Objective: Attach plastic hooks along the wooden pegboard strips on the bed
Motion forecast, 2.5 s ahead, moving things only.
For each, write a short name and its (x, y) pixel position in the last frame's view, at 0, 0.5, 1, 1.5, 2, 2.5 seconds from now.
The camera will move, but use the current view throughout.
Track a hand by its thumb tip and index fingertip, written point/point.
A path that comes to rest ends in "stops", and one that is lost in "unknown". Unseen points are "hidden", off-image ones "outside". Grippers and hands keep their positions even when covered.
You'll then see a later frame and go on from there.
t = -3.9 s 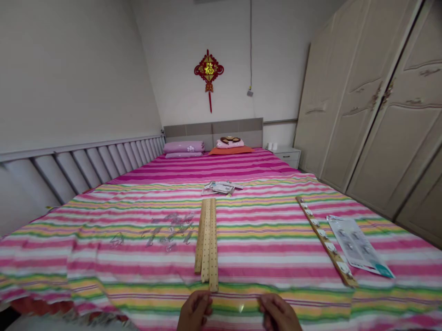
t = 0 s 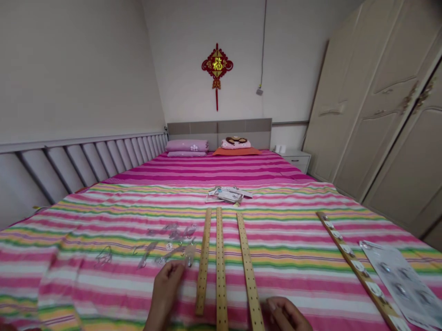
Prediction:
clear adhesive hook: (188, 255) (252, 309) (262, 326) (264, 329) outside outside
left hand: (186, 262)/(184, 267) (246, 311)/(240, 318) (256, 320)/(249, 328) (257, 329)/outside outside (253, 329)/outside

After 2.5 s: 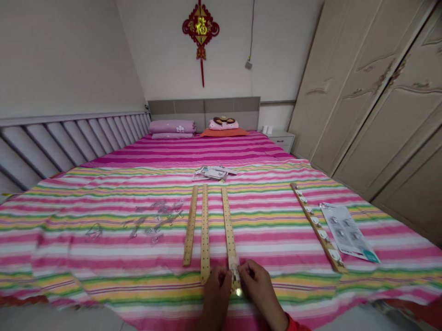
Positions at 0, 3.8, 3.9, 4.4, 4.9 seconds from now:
clear adhesive hook: (235, 274) (231, 260) stops
clear adhesive hook: hidden (175, 198) (185, 201) (228, 223) (229, 231)
left hand: (229, 270)/(227, 280) (173, 202)/(173, 203) (183, 205)/(183, 206) (223, 228)/(221, 230) (226, 233)/(227, 234)
right hand: (239, 266)/(244, 277) (239, 242)/(238, 247) (237, 236)/(236, 241) (233, 224)/(233, 228) (234, 229)/(236, 232)

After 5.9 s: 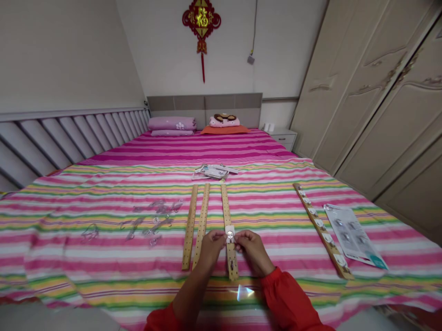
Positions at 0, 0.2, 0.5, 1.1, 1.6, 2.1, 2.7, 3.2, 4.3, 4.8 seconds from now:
clear adhesive hook: hidden hidden hidden hidden hidden (152, 244) (153, 245) (185, 241) (233, 255) (231, 233)
left hand: (229, 235)/(226, 234) (229, 234)/(226, 235) (228, 235)/(226, 235) (226, 237)/(223, 236) (217, 236)/(215, 236) (152, 249)/(150, 238) (157, 243)/(156, 236) (174, 231)/(185, 228) (228, 256)/(235, 250) (228, 226)/(226, 232)
right hand: (234, 236)/(236, 238) (234, 236)/(237, 239) (234, 236)/(237, 239) (233, 237)/(236, 241) (235, 235)/(240, 242) (236, 235)/(239, 242) (236, 236)/(239, 243) (242, 234)/(244, 243) (238, 259)/(238, 266) (238, 231)/(239, 239)

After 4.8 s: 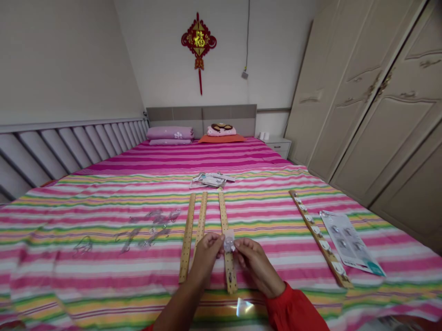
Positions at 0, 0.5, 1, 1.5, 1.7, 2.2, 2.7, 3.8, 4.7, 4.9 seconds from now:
clear adhesive hook: (229, 243) (226, 226) (225, 229) stops
clear adhesive hook: hidden hidden hidden hidden hidden hidden (173, 214) (174, 211) (203, 216) (216, 221)
left hand: (226, 235)/(224, 242) (224, 224)/(222, 227) (222, 226)/(222, 227) (221, 227)/(221, 229) (221, 228)/(221, 229) (220, 226)/(220, 231) (170, 216)/(172, 217) (169, 212)/(167, 215) (200, 221)/(197, 217) (212, 226)/(210, 222)
right hand: (235, 241)/(237, 249) (230, 225)/(233, 231) (229, 228)/(233, 232) (230, 229)/(232, 233) (230, 229)/(232, 233) (231, 226)/(235, 234) (232, 226)/(235, 234) (233, 227)/(235, 233) (219, 233)/(220, 239) (226, 230)/(227, 228)

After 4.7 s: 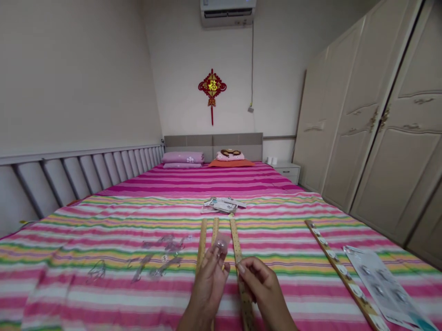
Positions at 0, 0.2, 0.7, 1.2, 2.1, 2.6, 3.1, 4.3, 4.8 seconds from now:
clear adhesive hook: (221, 244) (235, 249) (249, 253) (254, 249) (239, 239) (237, 242) stops
left hand: (218, 248)/(214, 244) (230, 255)/(227, 250) (247, 266)/(245, 258) (242, 256)/(241, 251) (238, 239)/(236, 238) (235, 242)/(235, 241) (236, 243)/(234, 244) (195, 230)/(199, 229) (196, 230)/(195, 231)
right hand: (241, 262)/(240, 270) (247, 260)/(247, 258) (255, 261)/(253, 263) (260, 252)/(259, 258) (242, 237)/(246, 243) (240, 240)/(243, 244) (240, 240)/(244, 245) (245, 240)/(247, 248) (244, 241)/(247, 248)

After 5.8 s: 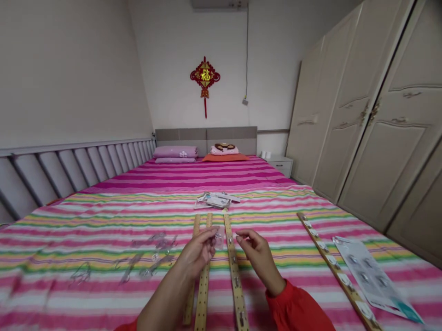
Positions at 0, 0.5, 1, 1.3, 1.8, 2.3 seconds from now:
clear adhesive hook: (218, 236) (234, 260) (238, 248) (235, 242) (230, 226) (229, 223)
left hand: (216, 232)/(216, 227) (232, 252)/(232, 251) (228, 239)/(231, 245) (233, 243)/(230, 243) (230, 226)/(228, 226) (228, 224)/(225, 225)
right hand: (237, 237)/(236, 236) (243, 259)/(234, 256) (244, 247)/(243, 249) (239, 243)/(241, 246) (235, 227)/(235, 229) (232, 224)/(232, 227)

